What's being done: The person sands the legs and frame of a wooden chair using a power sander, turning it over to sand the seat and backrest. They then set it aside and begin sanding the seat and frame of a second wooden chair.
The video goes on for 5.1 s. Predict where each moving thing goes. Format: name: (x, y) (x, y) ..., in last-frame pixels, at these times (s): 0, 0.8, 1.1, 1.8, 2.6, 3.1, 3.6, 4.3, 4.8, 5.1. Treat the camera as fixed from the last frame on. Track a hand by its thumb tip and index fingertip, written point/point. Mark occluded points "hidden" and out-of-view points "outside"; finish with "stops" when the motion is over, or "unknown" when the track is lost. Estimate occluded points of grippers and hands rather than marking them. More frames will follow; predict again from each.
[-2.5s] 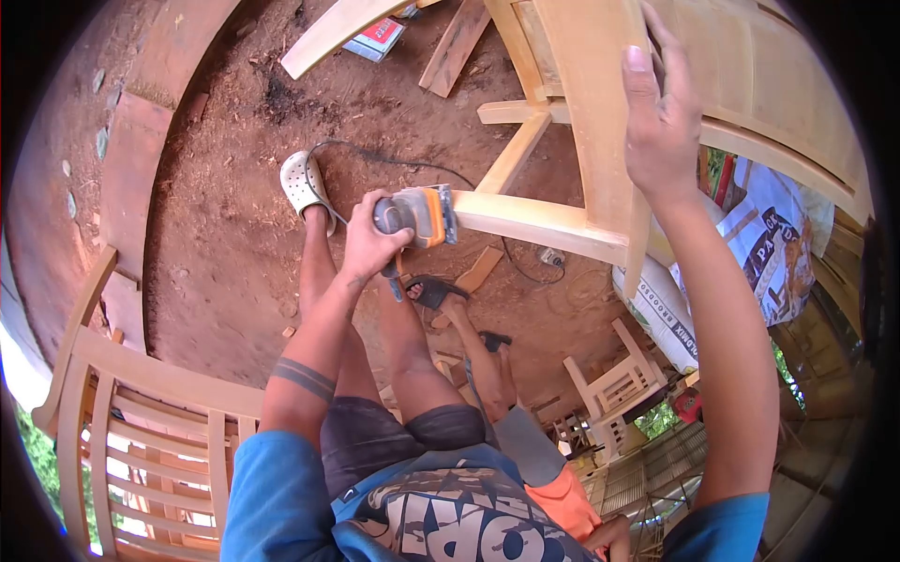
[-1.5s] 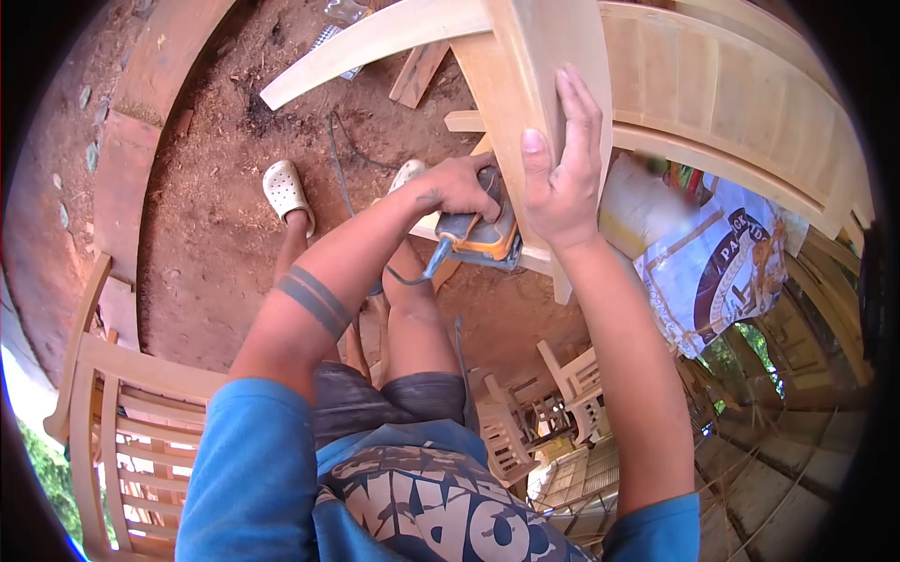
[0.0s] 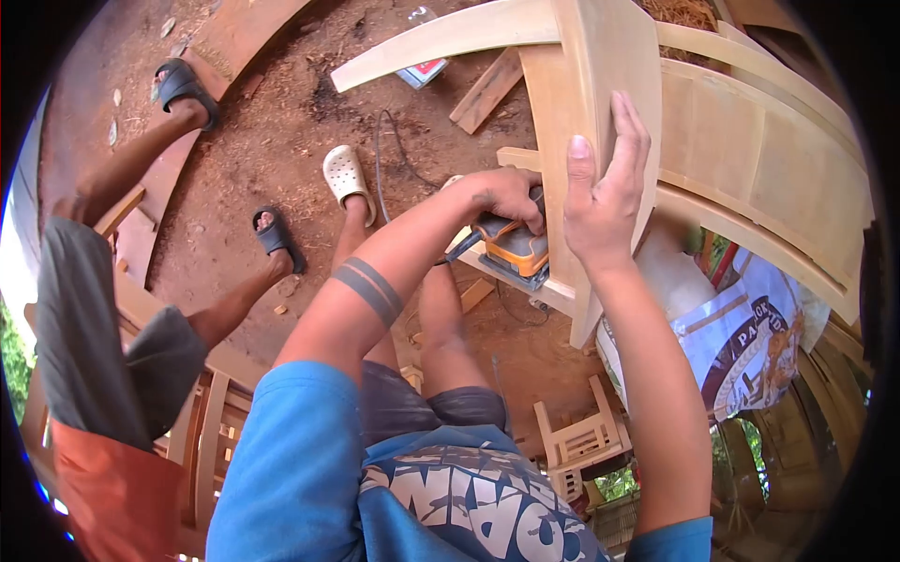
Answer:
orange and grey power sander: (513, 242) (500, 236) (452, 230) (478, 241) (457, 232) (488, 257) (502, 263) (509, 261) (514, 258) (493, 242)
left hand: (534, 232)/(547, 197) (511, 235)/(517, 189) (465, 229)/(469, 183) (492, 237)/(495, 197) (465, 224)/(468, 186) (498, 249)/(502, 201) (508, 251)/(510, 203) (522, 248)/(524, 197) (526, 247)/(529, 198) (503, 227)/(509, 186)

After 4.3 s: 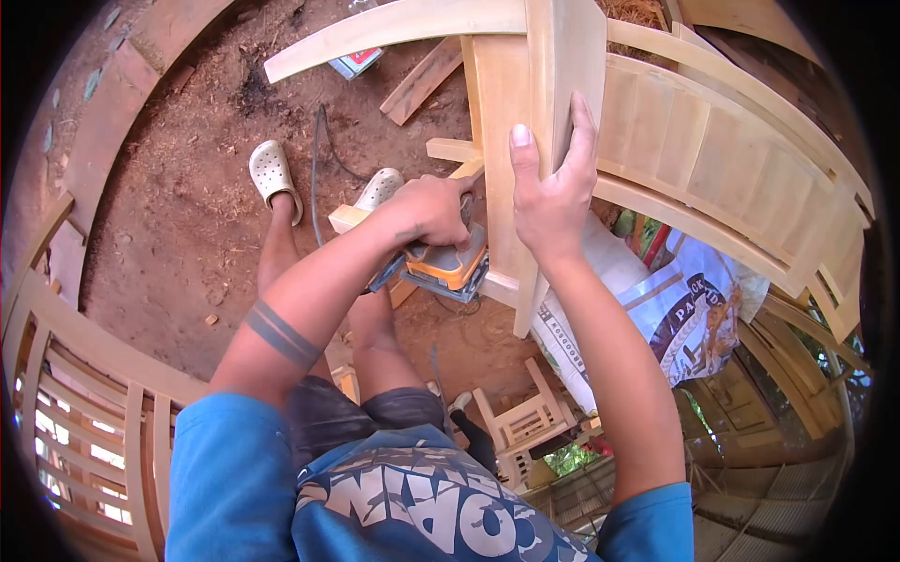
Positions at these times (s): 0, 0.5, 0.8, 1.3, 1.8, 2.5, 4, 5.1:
orange and grey power sander: (447, 256) (452, 252) (429, 237) (379, 224) (364, 214) (347, 204) (335, 202) (334, 197)
left hand: (461, 242)/(461, 190) (465, 241)/(466, 191) (440, 221)/(444, 179) (383, 210)/(387, 173) (367, 203)/(370, 170) (352, 192)/(358, 160) (335, 196)/(343, 166) (341, 190)/(346, 163)

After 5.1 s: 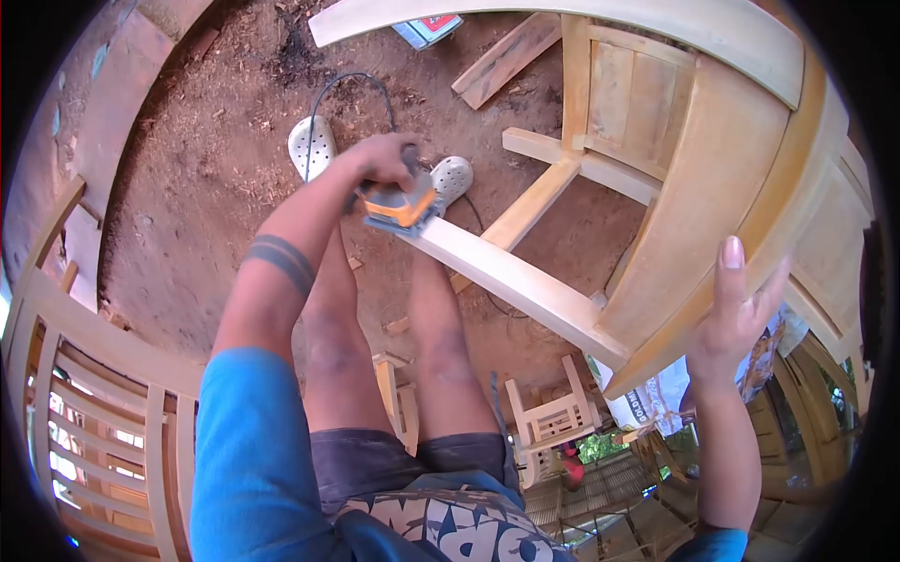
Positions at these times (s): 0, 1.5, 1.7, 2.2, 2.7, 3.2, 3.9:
orange and grey power sander: (399, 198) (488, 265) (547, 298) (564, 307) (560, 312) (552, 317) (558, 324)
left hand: (410, 191)/(416, 155) (498, 255)/(514, 200) (568, 286)/(576, 228) (589, 294)/(599, 220) (585, 295)/(596, 225) (574, 304)/(589, 242) (570, 316)/(602, 258)
right hand: (734, 240)/(760, 202) (730, 235)/(773, 184) (729, 234)/(771, 181) (761, 240)/(773, 182) (775, 248)/(778, 180) (766, 244)/(770, 182) (763, 245)/(773, 186)

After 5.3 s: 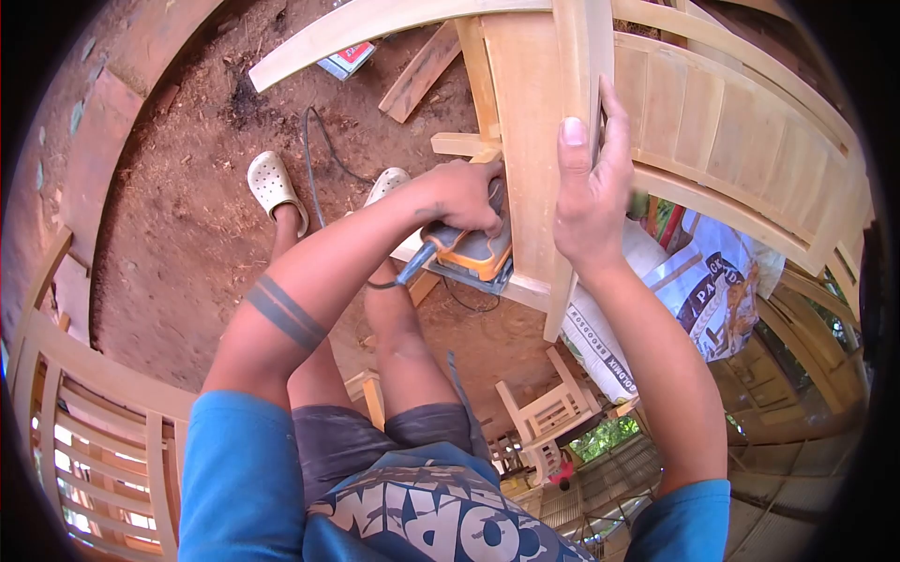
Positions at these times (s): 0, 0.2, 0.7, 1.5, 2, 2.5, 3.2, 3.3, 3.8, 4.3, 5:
orange and grey power sander: (477, 244) (476, 240) (326, 197) (223, 183) hidden hidden (310, 249) (327, 234) (402, 162) (431, 91) (419, 88)
left hand: (494, 234)/(495, 185) (491, 228)/(492, 185) (324, 192)/(303, 158) (190, 226)/(145, 168) unknown
right hand: (560, 122)/(598, 86) (560, 121)/(603, 83) (568, 121)/(601, 83) (396, 371)/(403, 352) unknown

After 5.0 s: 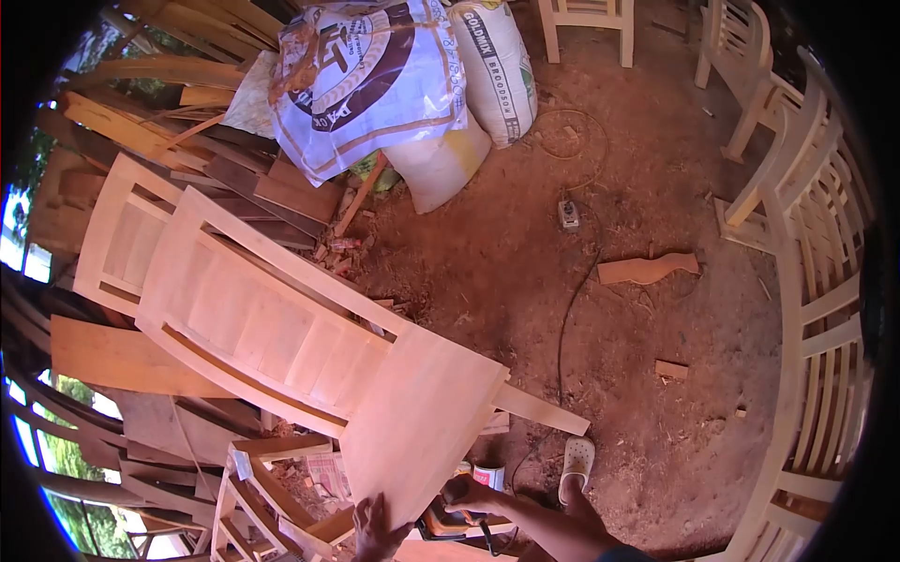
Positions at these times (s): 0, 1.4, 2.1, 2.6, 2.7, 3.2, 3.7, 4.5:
left hand: (411, 527)/(403, 513) (407, 523)/(380, 496) (390, 516)/(379, 494) stops
right hand: (442, 507)/(450, 483) (444, 516)/(449, 480) (445, 513)/(449, 480) (448, 520)/(451, 484) (449, 518)/(452, 488) (448, 515)/(455, 479) (433, 495)/(435, 472) (436, 500)/(445, 470)

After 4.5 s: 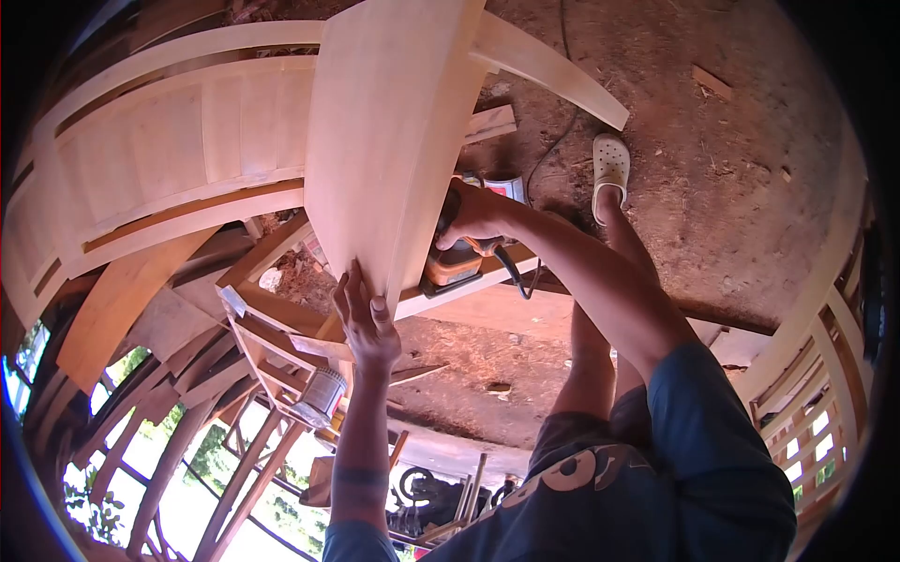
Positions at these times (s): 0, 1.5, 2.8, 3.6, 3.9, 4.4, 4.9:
orange and grey power sander: (451, 257) (456, 262) (484, 238) (542, 225) (521, 237) (526, 231) (491, 251)
left hand: (376, 297)/(352, 261) (377, 301)/(352, 262) (371, 304)/(352, 266) (353, 337)/(336, 307) (350, 337)/(338, 309) (365, 315)/(341, 283) (375, 299)/(353, 261)
right hand: (440, 245)/(443, 195) (456, 262)/(452, 201) (484, 230)/(489, 196) (539, 217)/(540, 191) (526, 226)/(526, 199) (529, 224)/(526, 193) (495, 241)/(497, 206)

